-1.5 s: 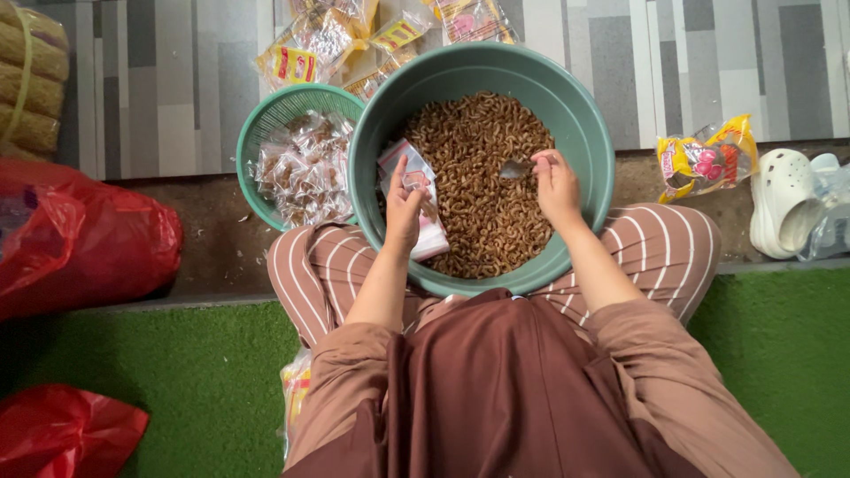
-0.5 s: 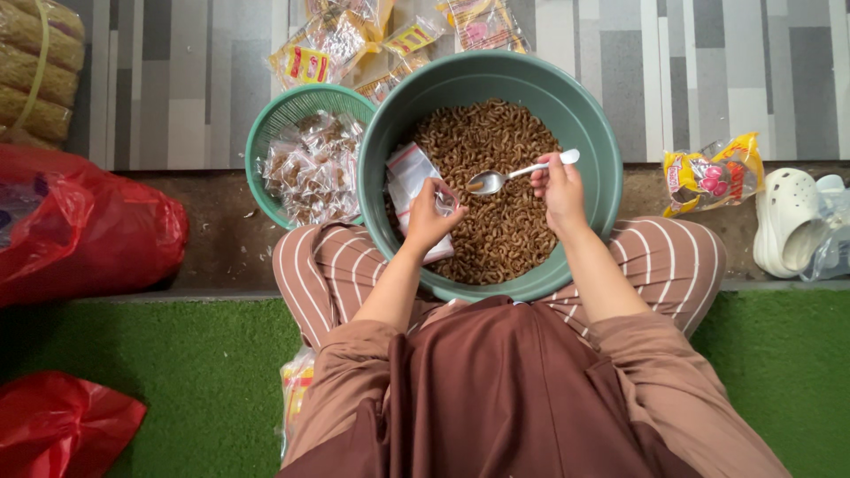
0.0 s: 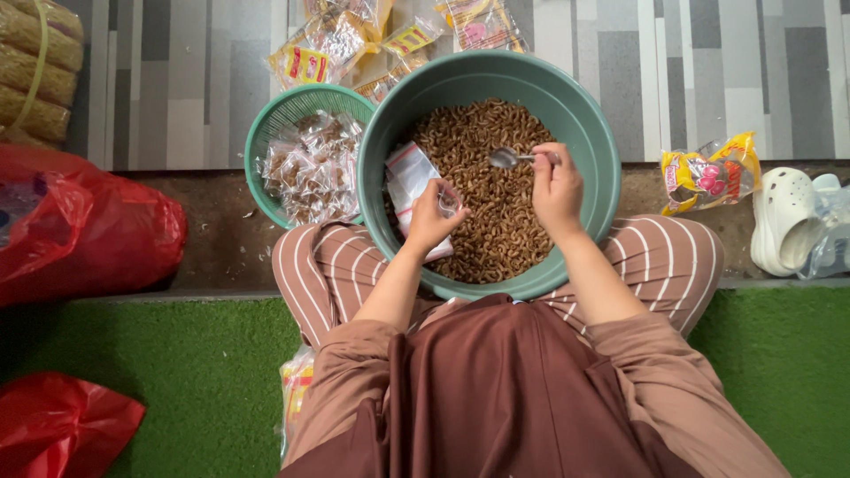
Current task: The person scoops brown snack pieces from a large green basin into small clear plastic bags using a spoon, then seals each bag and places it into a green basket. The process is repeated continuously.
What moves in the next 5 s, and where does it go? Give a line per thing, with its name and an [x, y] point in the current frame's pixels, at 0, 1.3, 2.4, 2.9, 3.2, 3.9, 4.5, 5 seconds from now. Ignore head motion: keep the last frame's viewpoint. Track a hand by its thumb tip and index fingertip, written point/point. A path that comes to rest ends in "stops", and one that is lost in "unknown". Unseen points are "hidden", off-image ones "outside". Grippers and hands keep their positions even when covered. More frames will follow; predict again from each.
metal spoon: [521, 158] [537, 182] stops
small clear zip bag: [448, 200] [481, 207] [479, 212] [451, 189] [313, 137] hidden hidden hidden
small clear zip bag: hidden hidden hidden hidden hidden hidden [405, 165] [456, 192]
left hand: [468, 211]/[450, 193] [469, 204]/[467, 203] [468, 204]/[468, 205] [435, 178]/[434, 177] [322, 139]/[307, 127] [423, 180]/[422, 178] [419, 180]/[407, 179] [442, 176]/[440, 181]
right hand: [539, 155]/[536, 153] [495, 208]/[495, 199] [491, 212]/[496, 210] [486, 209]/[496, 203] [494, 214]/[498, 201] [488, 230]/[489, 220] [487, 231]/[488, 222] [487, 208]/[486, 193]

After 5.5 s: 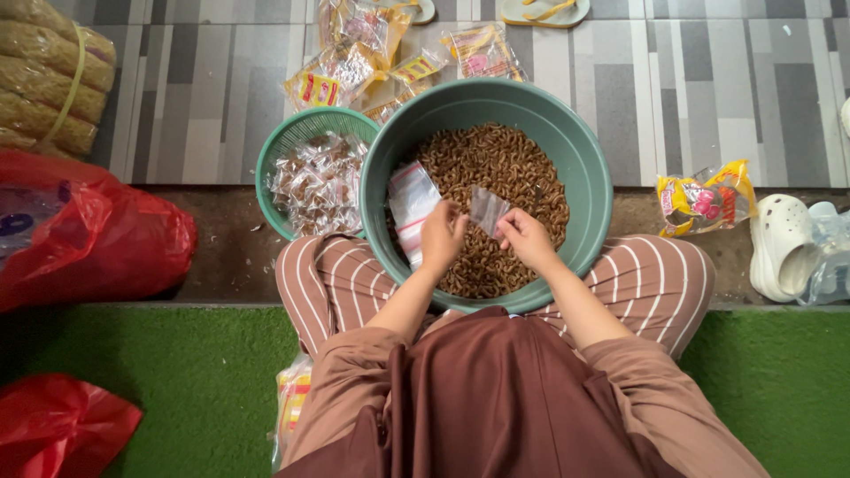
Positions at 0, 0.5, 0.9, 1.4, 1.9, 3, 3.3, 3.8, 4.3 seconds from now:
metal spoon: [537, 203] [537, 203] [537, 203] [537, 203] [537, 203] [513, 208] [516, 207] [530, 204] [500, 209]
small clear zip bag: [489, 211] [482, 232] [488, 236] [485, 238] [475, 234] [456, 218] [456, 217] [461, 224] [468, 226]
left hand: [466, 218]/[456, 210] [481, 235]/[478, 240] [483, 238]/[477, 239] [492, 248]/[487, 244] [484, 242]/[479, 222] [475, 222]/[464, 208] [475, 221]/[464, 208] [474, 231]/[465, 213] [480, 240]/[471, 209]
right hand: [499, 223]/[499, 227] [484, 239]/[487, 243] [501, 227]/[504, 226] [501, 242]/[491, 234] [512, 216]/[517, 218] [516, 193]/[508, 205] [531, 189]/[520, 201] [561, 185]/[547, 193] [516, 201]/[513, 205]

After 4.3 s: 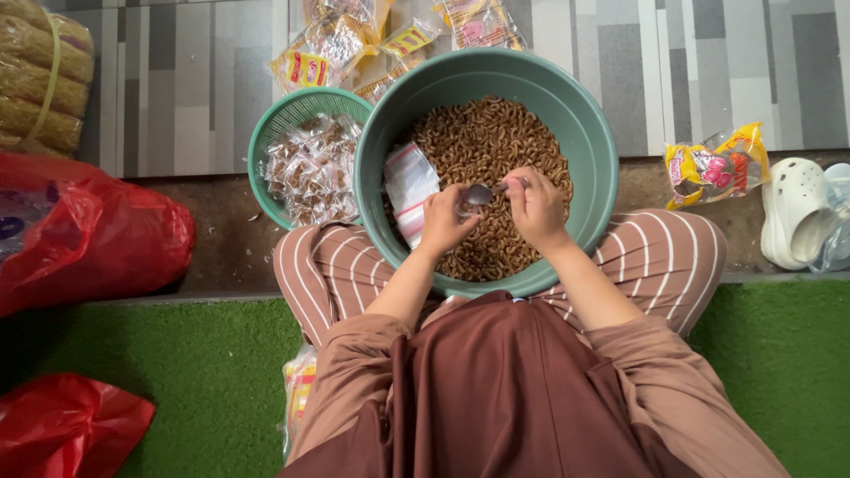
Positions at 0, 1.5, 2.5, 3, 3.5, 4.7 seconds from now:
metal spoon: [495, 190] hidden [553, 183] stops
small clear zip bag: [466, 207] [469, 202] [487, 201] [490, 210] [488, 196] [489, 207]
left hand: [479, 221]/[468, 190] [488, 218]/[454, 168] [479, 217]/[478, 186] [472, 204]/[491, 212] [484, 217]/[485, 207] [479, 219]/[491, 220]
right hand: [514, 180]/[511, 184] [488, 206]/[488, 206] [505, 196]/[501, 195] [503, 191]/[502, 191] [501, 193]/[499, 176] [480, 214]/[470, 202]

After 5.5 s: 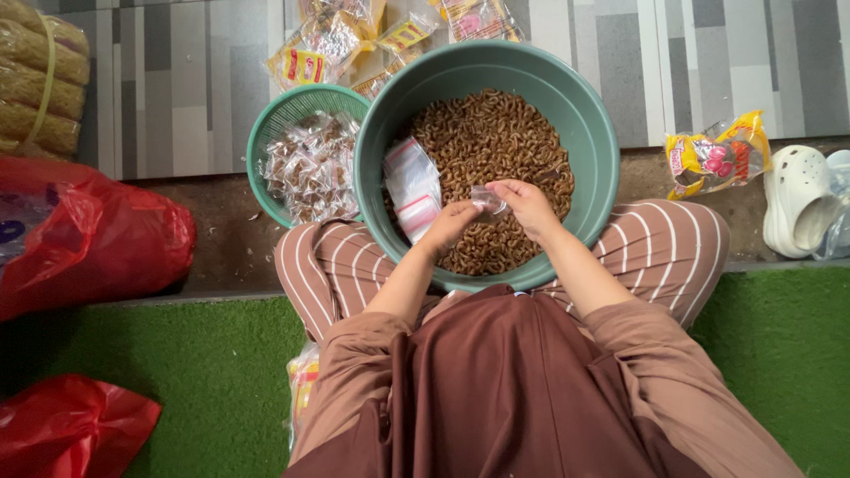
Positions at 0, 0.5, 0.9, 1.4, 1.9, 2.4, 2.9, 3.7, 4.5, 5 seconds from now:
small clear zip bag: [487, 200] [480, 207] [479, 205] [478, 205] [475, 200] [378, 152] hidden hidden hidden hidden
left hand: [479, 209]/[491, 210] [471, 197]/[470, 195] [476, 201]/[475, 200] [476, 202]/[476, 202] [461, 191]/[461, 190] [359, 144]/[354, 135] [395, 158]/[389, 142] [408, 173]/[410, 174] [448, 158]/[438, 162] [478, 169]/[458, 165]
right hand: [498, 187]/[488, 187] [488, 205]/[489, 194] [486, 203]/[490, 201] [482, 206]/[486, 203] [492, 200]/[498, 198] [511, 183]/[516, 175] [497, 191]/[497, 184] [490, 197]/[491, 194] [492, 176]/[485, 176] [480, 181]/[481, 177]

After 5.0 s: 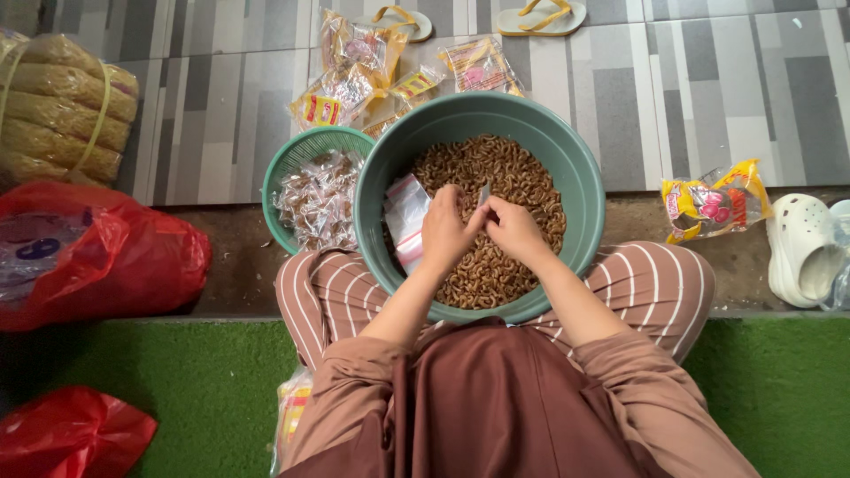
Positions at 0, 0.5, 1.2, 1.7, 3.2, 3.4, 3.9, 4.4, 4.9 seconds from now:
metal spoon: [545, 218] [545, 218] hidden hidden [536, 189] [535, 188] [503, 204] [523, 194] [539, 193]
small clear zip bag: [481, 200] [464, 207] [484, 206] [486, 218] [466, 220] [466, 219] [472, 223] [463, 216] [463, 218]
left hand: [483, 209]/[464, 205] [478, 216]/[470, 218] [488, 225]/[481, 225] [495, 226]/[489, 201] [480, 225]/[467, 203] [480, 226]/[468, 205] [484, 233]/[471, 203] [477, 223]/[462, 199] [479, 225]/[464, 200]
right hand: [484, 220]/[485, 217] [480, 215]/[486, 219] [491, 206]/[485, 193] [504, 210]/[501, 208] [581, 177]/[564, 180] [582, 178]/[566, 181] [529, 187]/[523, 191] [540, 178]/[536, 178] [577, 178]/[563, 182]

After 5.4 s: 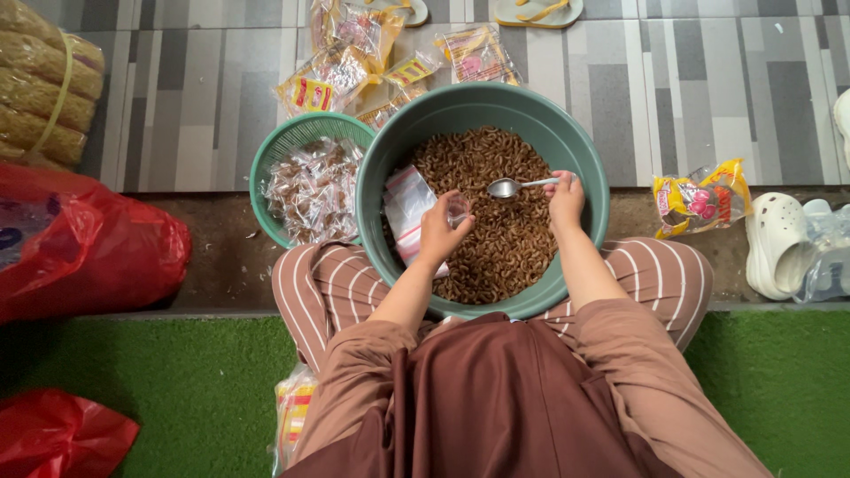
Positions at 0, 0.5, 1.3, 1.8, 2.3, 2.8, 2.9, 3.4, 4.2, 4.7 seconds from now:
metal spoon: [526, 185] [519, 187] [518, 177] [530, 192] [526, 190] [522, 188] [517, 187] [509, 193] [525, 176] [531, 170]
small clear zip bag: [457, 210] [457, 211] [458, 209] [452, 214] [445, 214] [450, 193] [451, 191] [449, 195] stops
left hand: [472, 218]/[458, 193] [472, 217]/[458, 193] [472, 218]/[455, 190] [458, 202]/[443, 181] [423, 196]/[466, 159] [467, 199]/[443, 157] [469, 203]/[442, 159] [466, 206]/[443, 164] [467, 213]/[444, 167] [464, 207]/[437, 161]
right hand: [568, 170]/[554, 173] [556, 174]/[542, 177] [542, 175]/[538, 171] [532, 186]/[532, 186] [516, 195]/[516, 195] [547, 174]/[541, 177] [543, 175]/[536, 177] [540, 178]/[531, 183] [575, 167]/[557, 171] [551, 163]/[548, 164]

